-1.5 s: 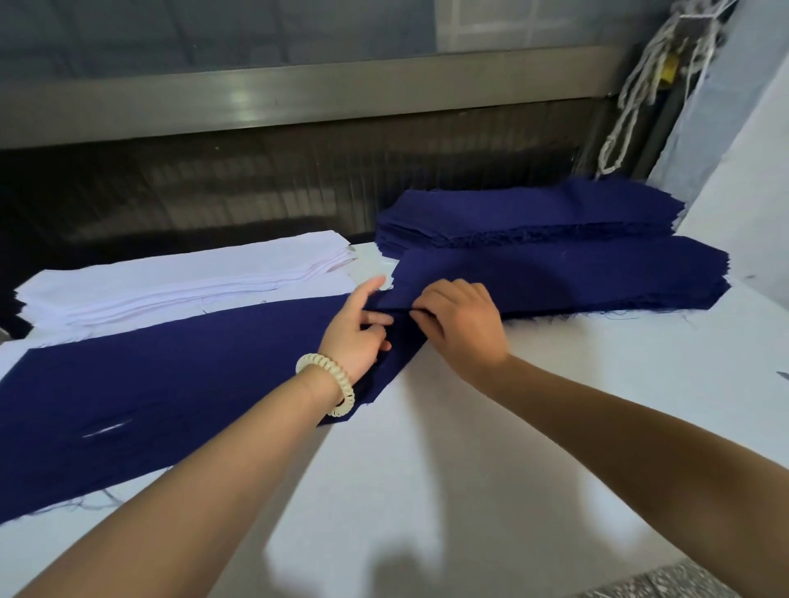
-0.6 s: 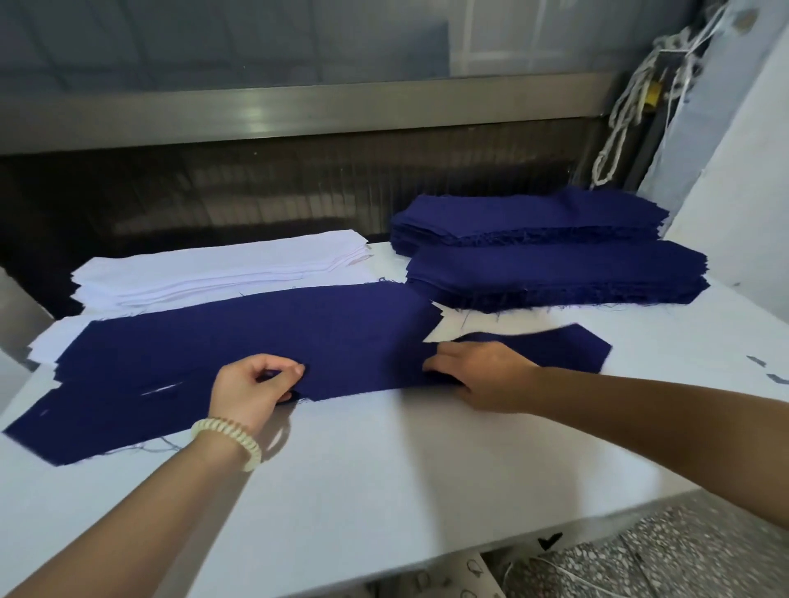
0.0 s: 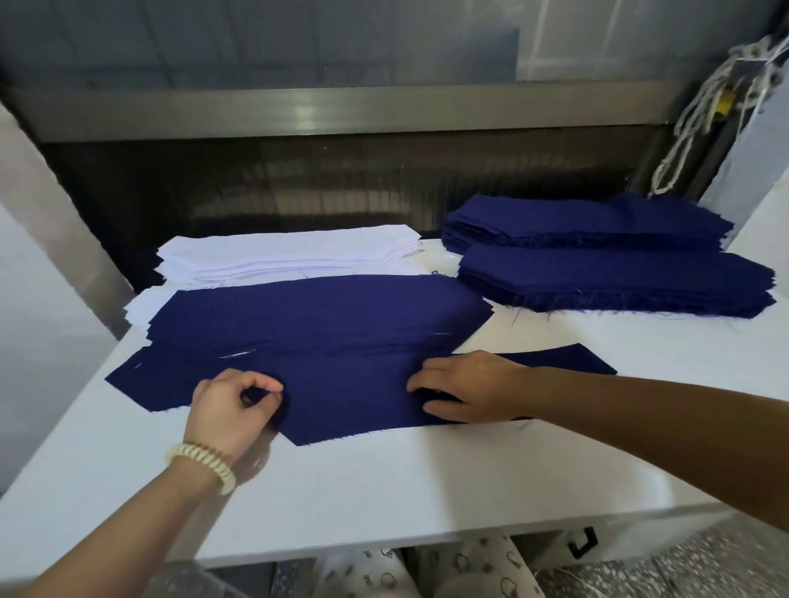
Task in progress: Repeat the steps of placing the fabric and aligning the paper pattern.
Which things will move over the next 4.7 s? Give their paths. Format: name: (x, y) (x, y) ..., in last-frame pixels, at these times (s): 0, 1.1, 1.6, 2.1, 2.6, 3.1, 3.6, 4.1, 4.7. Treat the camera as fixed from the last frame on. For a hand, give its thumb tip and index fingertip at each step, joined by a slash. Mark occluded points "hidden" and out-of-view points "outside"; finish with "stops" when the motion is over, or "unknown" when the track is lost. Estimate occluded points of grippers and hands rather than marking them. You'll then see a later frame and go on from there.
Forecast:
white pattern piece: (290, 279) (290, 279) (312, 268) (326, 242) (373, 267) (427, 331) (425, 366) (420, 375) (414, 369)
left hand: (276, 393)/(283, 388) (285, 291)/(271, 288) (272, 286)/(263, 284) (258, 265)/(255, 252) (296, 264)/(299, 253) (345, 345)/(337, 331) (314, 366)/(309, 368) (286, 393)/(292, 388) (287, 372)/(296, 338)
right hand: (422, 402)/(403, 384) (372, 286)/(390, 271) (378, 286)/(384, 250) (405, 260)/(400, 214) (471, 256)/(460, 234) (519, 308)/(502, 296) (527, 352)/(509, 326) (539, 349)/(526, 325) (555, 354)/(541, 334)

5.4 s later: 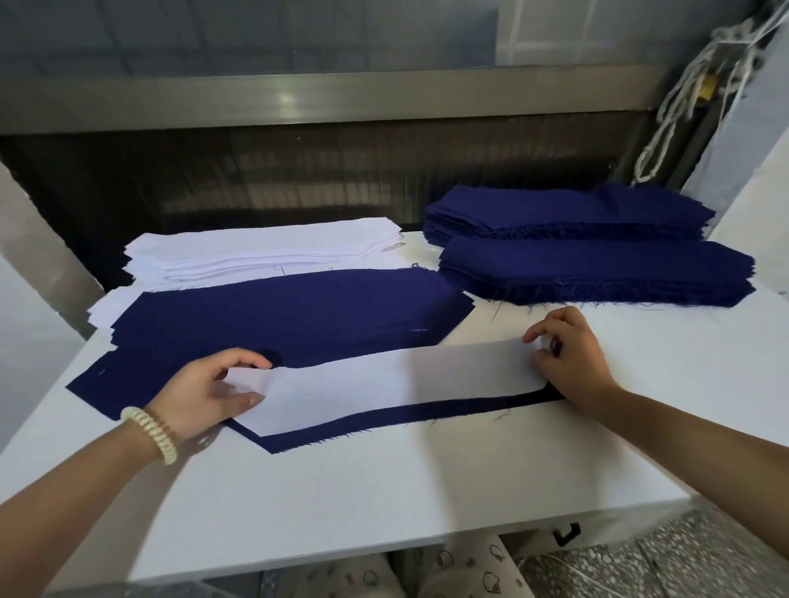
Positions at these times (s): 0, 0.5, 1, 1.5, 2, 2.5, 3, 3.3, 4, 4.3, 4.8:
white pattern piece: (388, 380) (390, 381) (389, 383) (380, 398) stops
white pattern piece: hidden hidden hidden (295, 268) (295, 268) (301, 272) (299, 242) (312, 253) (381, 348) (392, 368) (396, 377)
left hand: (259, 399)/(271, 370) (266, 400)/(271, 360) (263, 404)/(263, 354) (245, 337)/(241, 316) (243, 288)/(230, 277) (256, 299)/(236, 285) (238, 306)/(216, 253) (227, 297)/(216, 245) (223, 357)/(266, 344) (235, 390)/(271, 377) (238, 419)/(270, 402)
right hand: (540, 352)/(524, 342) (542, 356)/(527, 347) (546, 348)/(527, 339) (449, 301)/(435, 283) (376, 275)/(378, 257) (374, 277)/(373, 258) (373, 244)/(365, 203) (402, 234)/(400, 210) (515, 327)/(499, 302) (536, 336)/(516, 317) (550, 355)/(528, 334)

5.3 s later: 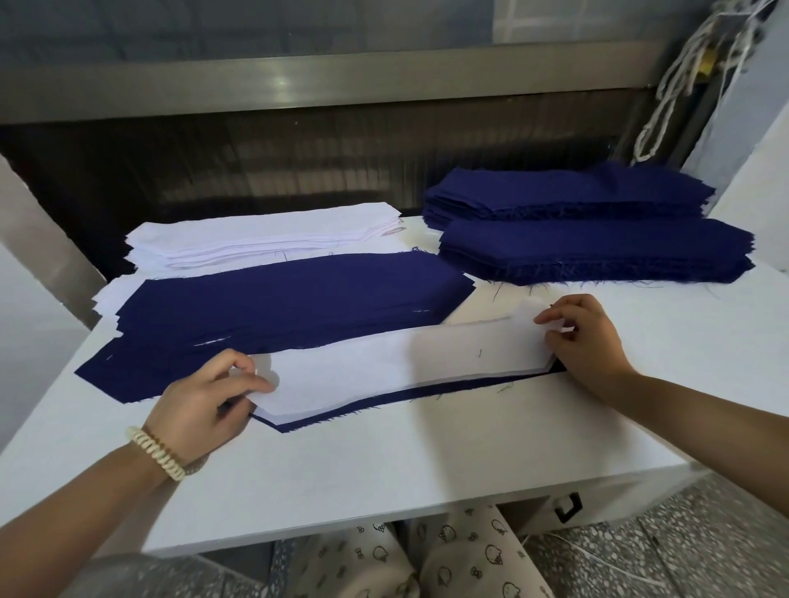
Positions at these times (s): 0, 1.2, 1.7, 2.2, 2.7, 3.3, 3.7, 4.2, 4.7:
navy fabric piece: (597, 238) (597, 238) (597, 238) (597, 238) (597, 238) (597, 238) (595, 240) (592, 228) (527, 262)
left hand: (250, 396)/(270, 392) (260, 395)/(272, 398) (272, 396)/(291, 387) (284, 386)/(295, 393) (305, 330)/(325, 330) (372, 301)/(387, 295) (359, 316)/(373, 306) (366, 305)/(382, 291) (393, 303)/(410, 247)
right hand: (551, 332)/(535, 321) (564, 336)/(538, 324) (562, 343)/(533, 328) (538, 340)/(522, 328) (512, 290)/(503, 270) (487, 258)/(486, 245) (503, 243)/(497, 241) (519, 209)/(516, 214) (411, 287)/(412, 290)

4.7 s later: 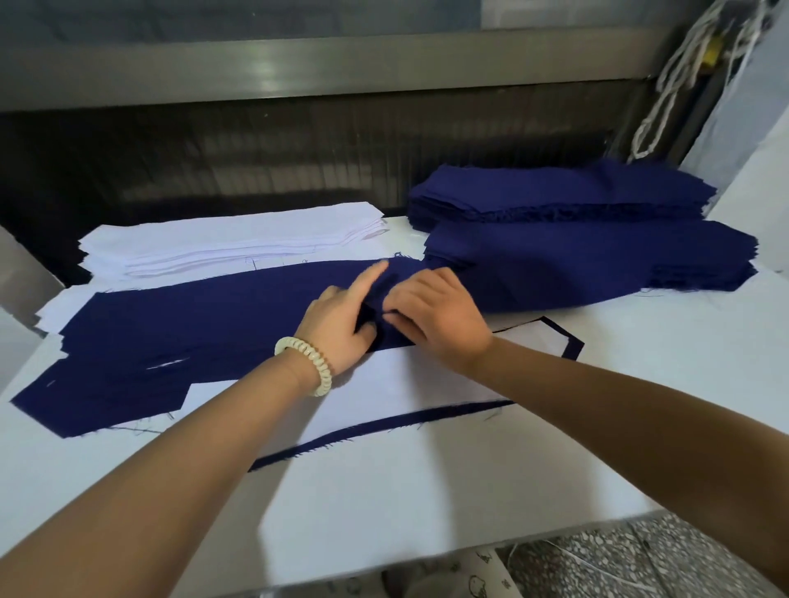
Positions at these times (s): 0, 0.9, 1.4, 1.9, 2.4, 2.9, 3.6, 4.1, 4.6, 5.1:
navy fabric piece: (518, 271) (365, 347) (372, 372) (371, 372) (369, 383) (372, 380) (375, 383) (380, 384) stops
left hand: (370, 318)/(389, 256) (236, 376)/(252, 360) (227, 397)/(239, 380) (222, 406)/(232, 402) (211, 418)/(222, 421) (212, 434)/(225, 419) (214, 436)/(226, 425) (212, 438)/(222, 424) (215, 434)/(219, 407) (221, 432)/(218, 406)
right hand: (389, 304)/(390, 306) (510, 332)/(477, 315) (539, 375)/(500, 349) (533, 363)/(501, 344) (555, 368)/(517, 352) (560, 366)/(521, 346) (582, 375)/(532, 359) (515, 394)/(508, 370) (517, 376)/(506, 371) (516, 376)/(512, 368)

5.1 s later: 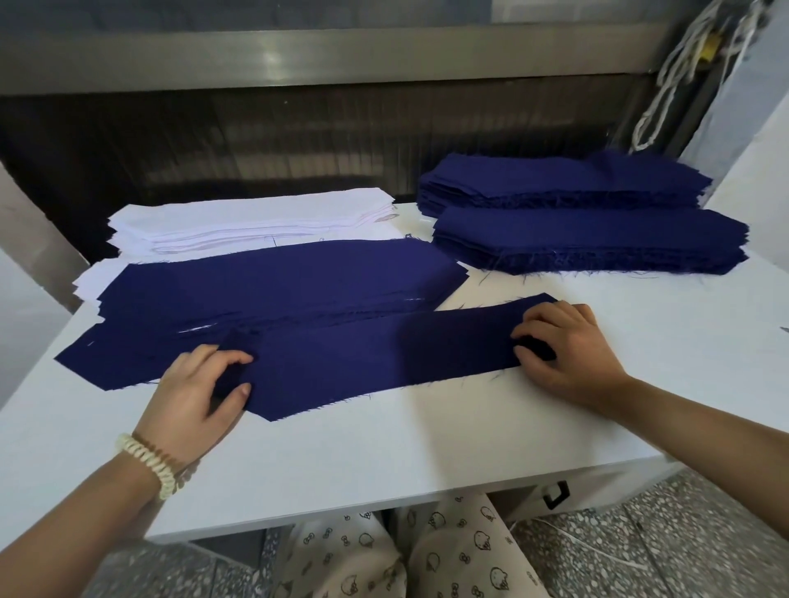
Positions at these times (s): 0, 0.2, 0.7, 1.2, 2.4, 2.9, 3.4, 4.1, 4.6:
navy fabric piece: (394, 350) (391, 351) (392, 349) (373, 322) (296, 275) (289, 274) stops
navy fabric piece: (590, 228) (590, 228) (590, 228) (590, 228) (590, 228) (590, 228) (593, 222) (587, 216) (534, 252)
left hand: (251, 384)/(245, 366) (254, 388)/(221, 360) (250, 383)/(246, 350) (223, 345)/(229, 326) (178, 280)/(128, 288) unknown
right hand: (519, 342)/(515, 337) (529, 325)/(536, 300) (541, 331)/(534, 290) (571, 312)/(526, 300) (452, 265)/(435, 253) (483, 244)/(485, 219) (488, 225)/(484, 226) (497, 208)/(498, 212) (426, 298)/(427, 300)

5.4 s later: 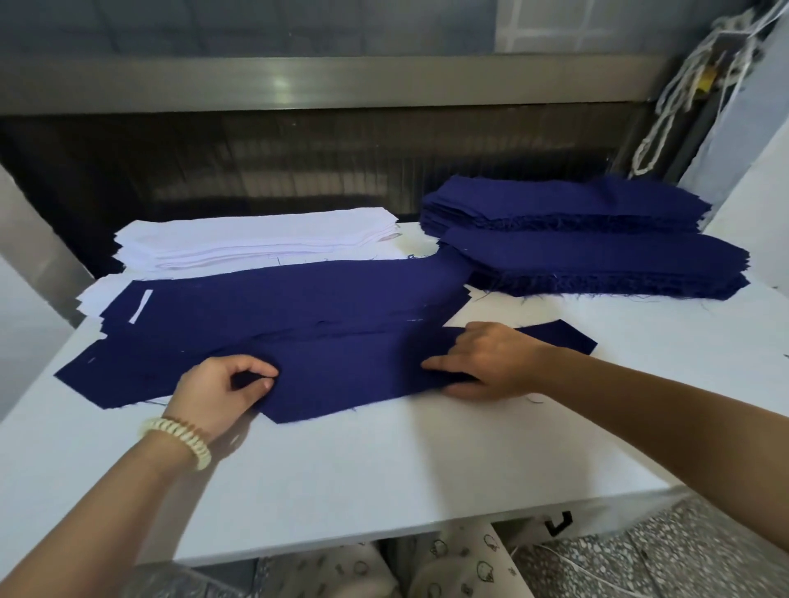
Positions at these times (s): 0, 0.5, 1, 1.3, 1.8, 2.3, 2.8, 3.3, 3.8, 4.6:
navy fabric piece: (413, 365) (384, 373) (361, 381) stops
white pattern piece: (284, 260) (284, 260) (284, 260) (284, 260) (284, 260) (284, 260) (284, 260) (284, 260) (290, 254) (322, 238)
left hand: (269, 384)/(279, 380) (233, 387)/(250, 380) (253, 331)/(242, 308) (256, 280)/(240, 262) (256, 266)/(240, 260) (256, 279)/(224, 278) (254, 283)/(213, 278) (251, 285)/(210, 266) (276, 267)/(266, 235) (230, 251)/(232, 260)
right hand: (436, 378)/(413, 350) (418, 371)/(401, 347) (389, 287)/(375, 266) (366, 256)/(363, 230) (358, 253)/(363, 239) (357, 260)/(363, 247) (356, 263)/(363, 247) (369, 251)/(352, 241) (356, 243)/(358, 251) (416, 199)/(410, 207)

